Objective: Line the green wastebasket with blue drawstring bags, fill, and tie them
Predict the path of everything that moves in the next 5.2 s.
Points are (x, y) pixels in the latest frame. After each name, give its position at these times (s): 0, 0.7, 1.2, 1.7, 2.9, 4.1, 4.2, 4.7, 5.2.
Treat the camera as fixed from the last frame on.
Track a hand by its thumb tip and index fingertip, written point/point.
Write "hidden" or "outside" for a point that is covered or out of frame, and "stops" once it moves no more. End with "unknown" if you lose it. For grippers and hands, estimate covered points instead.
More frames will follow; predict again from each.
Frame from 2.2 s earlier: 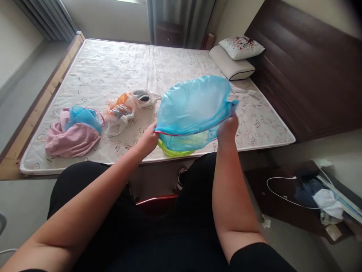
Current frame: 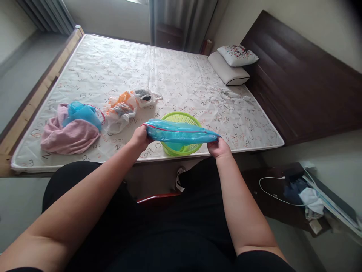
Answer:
blue drawstring trash bag: (181, 134) (181, 147) (170, 140) (167, 139) (144, 145) stops
green plastic wastebasket: (182, 134) (182, 134) (182, 134) (182, 134) (144, 146) (147, 142) stops
left hand: (151, 124)/(154, 123) (157, 146)/(155, 144) (146, 138)/(146, 128) (144, 137)/(145, 136) (128, 128)/(129, 126) (128, 117)/(132, 125) (133, 120)/(134, 123) (133, 130)/(132, 128) (131, 130)/(132, 127)
right hand: (212, 134)/(212, 130) (204, 137)/(204, 136) (197, 132)/(196, 130) (194, 125)/(193, 128) (164, 125)/(165, 131) (163, 114)/(161, 121) (162, 114)/(160, 118) (158, 126)/(158, 129) (158, 125)/(157, 129)

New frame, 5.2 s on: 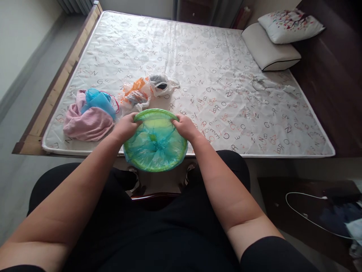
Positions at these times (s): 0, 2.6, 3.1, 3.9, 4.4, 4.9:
blue drawstring trash bag: (156, 141) (142, 146) (153, 127) (160, 135) (157, 140) (153, 137)
green plastic wastebasket: (156, 140) (143, 144) (152, 126) (160, 134) (158, 139) (154, 135)
left hand: (142, 122)/(143, 118) (157, 134)/(156, 132) (135, 108)/(136, 105) (141, 116)/(143, 108) (146, 122)/(144, 108) (146, 113)/(146, 102)
right hand: (171, 119)/(170, 123) (161, 123)/(159, 122) (176, 120)/(176, 116) (182, 101)/(182, 102) (165, 95)/(162, 91) unknown

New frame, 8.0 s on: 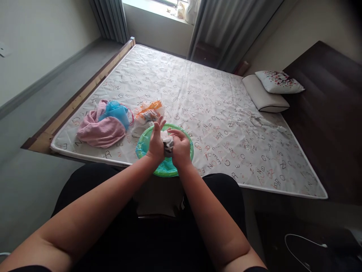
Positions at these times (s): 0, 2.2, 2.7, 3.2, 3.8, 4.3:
blue drawstring trash bag: (165, 157) (167, 142) (173, 141) (190, 145) (190, 144) (200, 144)
green plastic wastebasket: (165, 151) (168, 141) (173, 141) (193, 143) (190, 142) (195, 144)
small white plastic bag with dark contents: (167, 143) (168, 146) (173, 146) (188, 146) stops
left hand: (156, 122)/(165, 115) (147, 135)/(142, 138) (154, 133)/(150, 138) (163, 137)/(165, 142) (174, 144)/(175, 150) (177, 151)/(173, 149)
right hand: (174, 136)/(169, 131) (183, 149)/(184, 149) (194, 135)/(196, 128) (165, 139)/(161, 133) (209, 120)/(202, 110) (244, 116)/(229, 106)

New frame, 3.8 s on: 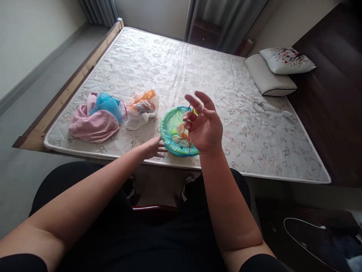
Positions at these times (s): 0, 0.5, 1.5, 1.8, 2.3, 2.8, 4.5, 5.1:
blue drawstring trash bag: (179, 133) (189, 133) (180, 130) (176, 127) (164, 127) (169, 130) (182, 143) (174, 135)
left hand: (168, 135)/(169, 141) (172, 142)/(168, 141) (160, 123)/(156, 119) (153, 113)/(154, 115) (103, 86)/(111, 86) (138, 100)/(144, 98) (186, 155)/(190, 159) (164, 118)/(169, 116)
right hand: (199, 105)/(192, 93) (239, 97)/(222, 86) (175, 123)/(175, 121) (162, 141)/(160, 137) (168, 141)/(162, 143) (185, 110)/(182, 106) (184, 104)/(188, 113) (193, 108)/(191, 107)

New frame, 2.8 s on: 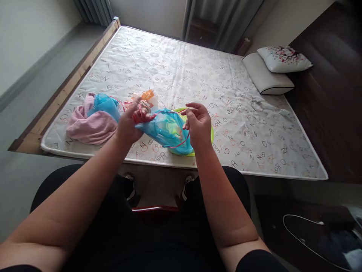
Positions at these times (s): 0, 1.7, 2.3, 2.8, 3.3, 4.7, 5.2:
blue drawstring trash bag: (169, 131) (182, 143) (174, 136) (174, 143) (175, 139) stops
left hand: (137, 100)/(143, 98) (187, 155)/(191, 160) (164, 119)/(169, 116) (179, 138)/(175, 148) (168, 120)/(172, 127) (169, 127)/(170, 125) (167, 127)/(170, 124)
right hand: (184, 110)/(181, 106) (184, 104)/(188, 113) (193, 108)/(191, 107) (169, 126)/(162, 109) (181, 121)/(175, 115) (177, 123)/(173, 119) (175, 133)/(171, 129)

